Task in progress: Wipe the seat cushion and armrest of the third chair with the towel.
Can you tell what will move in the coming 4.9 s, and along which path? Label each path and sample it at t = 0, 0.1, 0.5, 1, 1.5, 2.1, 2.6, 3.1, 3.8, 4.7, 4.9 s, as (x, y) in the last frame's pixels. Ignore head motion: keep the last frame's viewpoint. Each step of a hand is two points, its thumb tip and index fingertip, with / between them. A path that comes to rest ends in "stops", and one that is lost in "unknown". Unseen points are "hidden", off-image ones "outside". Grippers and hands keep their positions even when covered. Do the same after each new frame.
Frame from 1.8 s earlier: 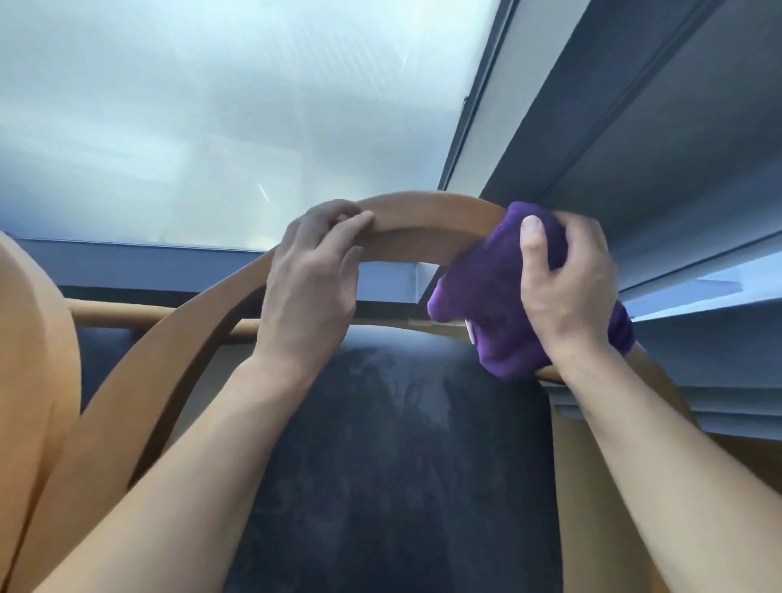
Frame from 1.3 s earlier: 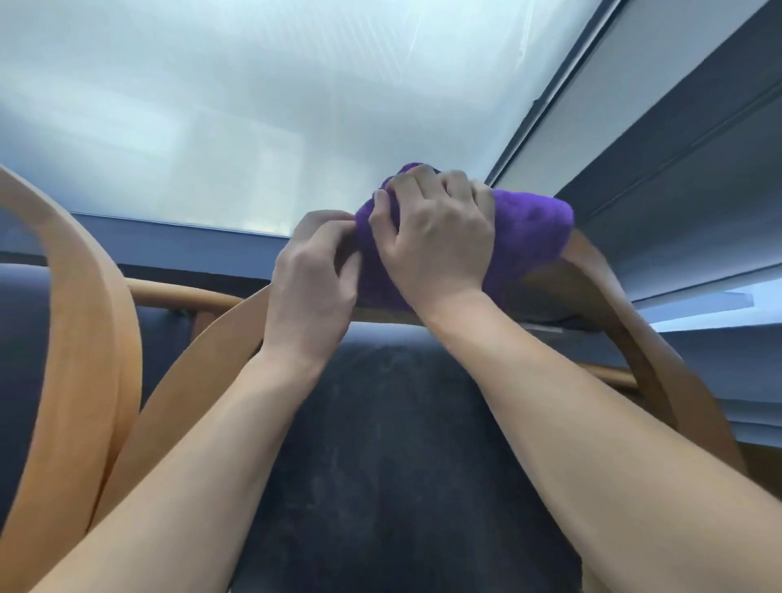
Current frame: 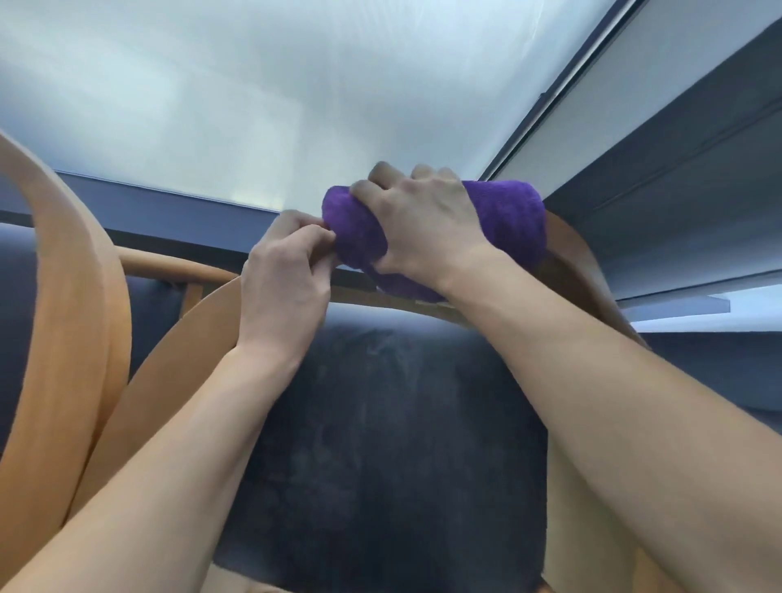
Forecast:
purple towel: (440, 232) (441, 231) (512, 251) (396, 238) (287, 266) (280, 279) (172, 386) (135, 495) outside outside outside
left hand: (331, 250)/(335, 242) (332, 249)/(334, 242) (335, 248)/(336, 233) (233, 295)/(232, 274) (176, 306)/(171, 272) (316, 239)/(298, 239) (177, 354)/(148, 333) (155, 473)/(100, 460) outside outside outside
right hand: (369, 252)/(360, 191) (380, 260)/(370, 193) (505, 260)/(540, 187) (328, 277)/(309, 208) (262, 336)/(231, 242) (361, 200)/(379, 201) (251, 287)/(254, 271) (200, 348)/(194, 337) (111, 493)/(105, 462) outside outside

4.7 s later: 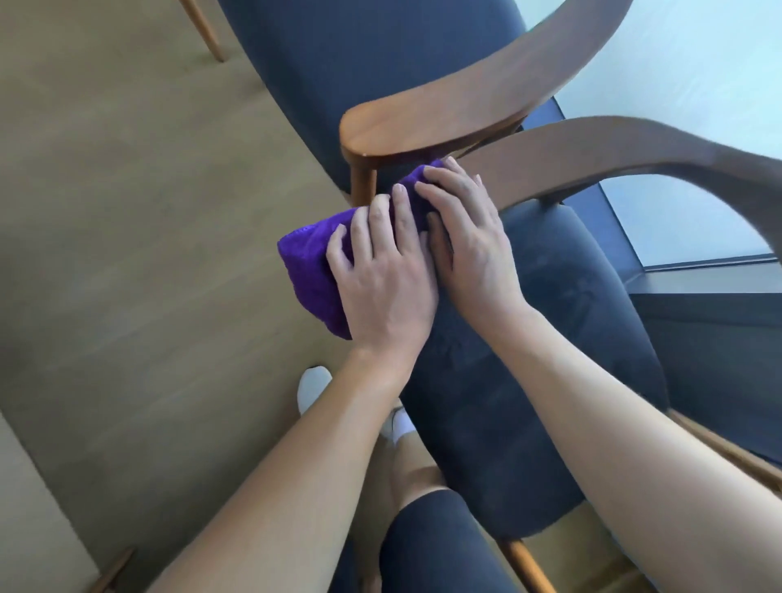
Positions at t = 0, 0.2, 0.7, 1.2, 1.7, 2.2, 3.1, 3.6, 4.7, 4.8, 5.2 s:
purple towel: (357, 251) (336, 277) (384, 239) (467, 209) (516, 173) (521, 251) outside outside outside outside (530, 434)
left hand: (409, 230)/(390, 194) (372, 265)/(349, 233) (446, 217)/(435, 179) (466, 126)/(485, 121) (484, 134)/(512, 112) (524, 276)/(549, 251) outside outside outside outside (534, 354)/(541, 327)
right hand: (431, 209)/(426, 186) (388, 246)/(382, 218) (488, 223)/(481, 195) (431, 224)/(498, 171) (523, 119)/(554, 105) (579, 295)/(579, 279) outside outside outside outside (584, 442)/(588, 440)

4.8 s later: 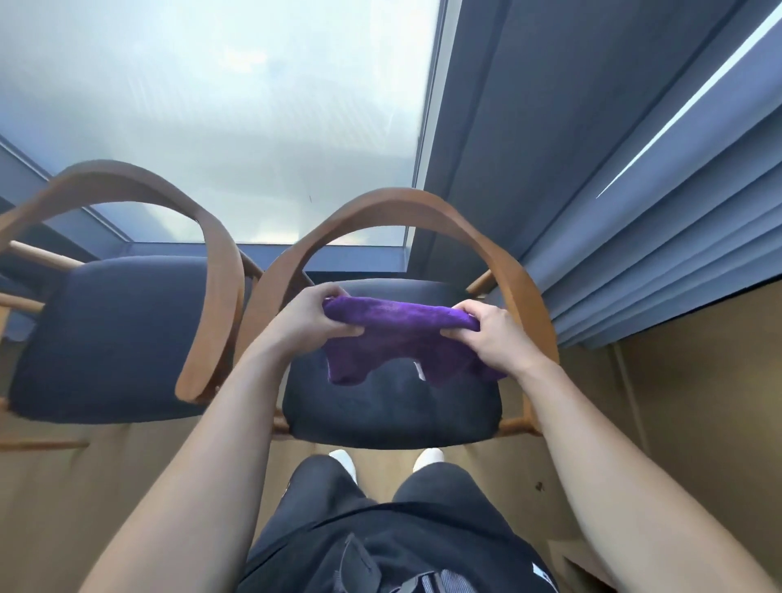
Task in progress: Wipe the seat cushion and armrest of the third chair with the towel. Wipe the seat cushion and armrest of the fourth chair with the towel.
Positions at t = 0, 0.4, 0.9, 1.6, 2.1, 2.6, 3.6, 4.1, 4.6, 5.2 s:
purple towel: (401, 335) (401, 385) (397, 378) (392, 303) (386, 341) (382, 376) (505, 487) outside outside outside
left hand: (363, 329)/(358, 307) (359, 360)/(351, 347) (386, 369)/(379, 351) (381, 305)/(380, 292) (369, 352)/(369, 343) (364, 390)/(364, 380) (482, 464)/(493, 417) (559, 535)/(598, 573) outside outside/(591, 591)
right hand: (442, 323)/(442, 316) (420, 359)/(425, 355) (398, 380)/(411, 359) (398, 298)/(403, 285) (393, 351)/(396, 334) (388, 388)/(392, 370) (499, 501)/(577, 498) outside outside outside

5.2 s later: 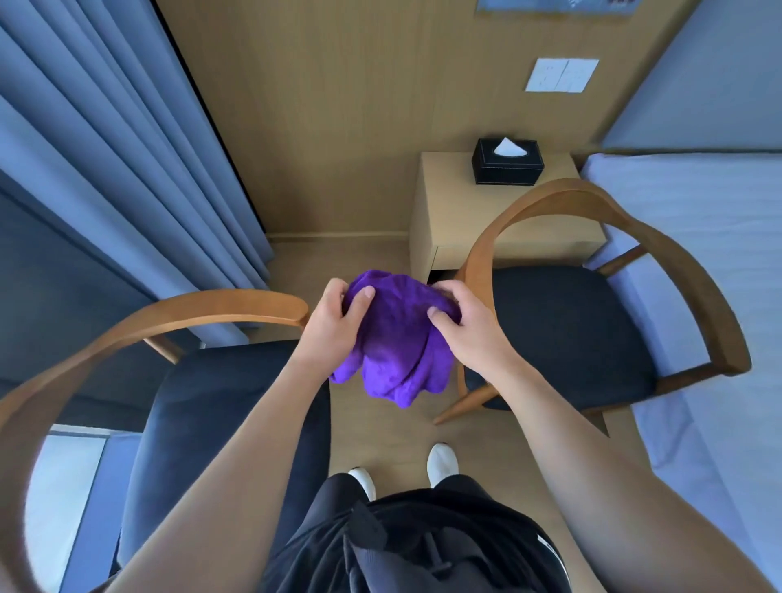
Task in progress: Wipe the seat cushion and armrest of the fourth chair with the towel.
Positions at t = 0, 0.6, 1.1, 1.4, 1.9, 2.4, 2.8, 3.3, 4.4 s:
purple towel: (396, 335) (402, 342) (405, 363) (419, 366) (412, 355) (404, 354) (413, 325) (395, 335) (584, 377)
left hand: (371, 288)/(356, 307) (367, 284)/(372, 273) (372, 326)/(375, 262) (378, 363)/(387, 359) (394, 346)/(371, 353) (377, 308)/(379, 339) (393, 299)/(403, 328) (359, 295)/(337, 315) (557, 332)/(529, 354)
right hand: (431, 306)/(427, 290) (429, 305)/(418, 290) (415, 325)/(393, 305) (424, 296)/(405, 279) (435, 316)/(425, 264) (422, 334)/(409, 327) (428, 316)/(409, 295) (440, 326)/(427, 303) (630, 370)/(636, 366)

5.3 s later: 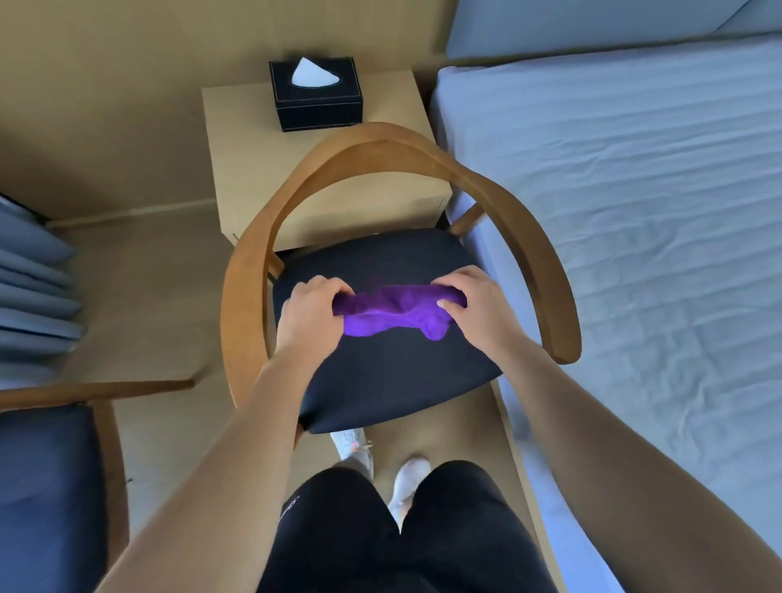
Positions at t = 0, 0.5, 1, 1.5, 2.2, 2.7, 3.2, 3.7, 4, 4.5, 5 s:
purple towel: (395, 311) (384, 313) (389, 316) (374, 294) (343, 271) (424, 245) (331, 277) (326, 326) (302, 295) (337, 361) (307, 349)
left hand: (331, 309)/(350, 295) (362, 341)/(359, 320) (366, 317)/(360, 306) (330, 314)/(327, 301) (370, 336)/(332, 307) (371, 329)/(329, 297) (344, 347)/(310, 327) (373, 384)/(329, 377) (368, 381)/(325, 377) (372, 404)/(335, 396) (356, 402)/(326, 393)
right hand: (445, 300)/(435, 284) (407, 335)/(403, 313) (385, 311)/(384, 296) (347, 300)/(355, 278) (319, 277)/(317, 259) (414, 233)/(422, 222) (300, 283)/(303, 268) (310, 341)/(299, 330) (273, 312)/(267, 299) (329, 378)/(313, 370) (292, 376)/(279, 367)

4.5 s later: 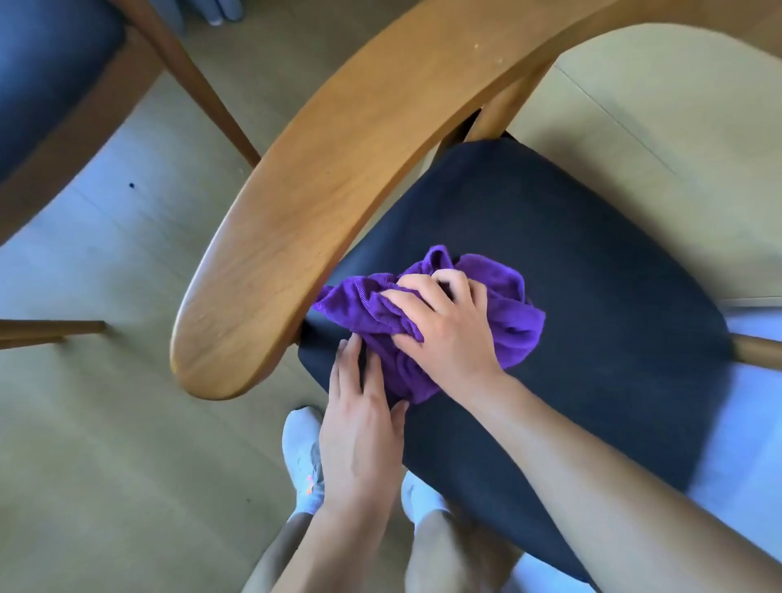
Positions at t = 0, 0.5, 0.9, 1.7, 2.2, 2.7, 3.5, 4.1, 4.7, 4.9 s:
purple towel: (430, 320) (413, 261) (506, 197) (428, 270) (387, 310) (420, 394) (453, 280) (531, 309) (610, 252) (589, 276)
left hand: (405, 420)/(376, 356) (390, 393)/(371, 339) (411, 387)/(386, 357) (405, 393)/(376, 362) (354, 416)/(336, 384) (412, 407)/(391, 365) (447, 287)/(414, 232) (516, 310)/(506, 262) (598, 245)/(598, 216) (565, 275)/(564, 253)
right hand: (397, 327)/(390, 294) (360, 269)/(359, 241) (498, 181)/(517, 149) (377, 267)/(384, 232) (333, 319)/(333, 282) (441, 407)/(439, 365) (492, 267)/(503, 255) (555, 314)/(571, 298) (632, 242)/(649, 239) (610, 276)/(623, 277)

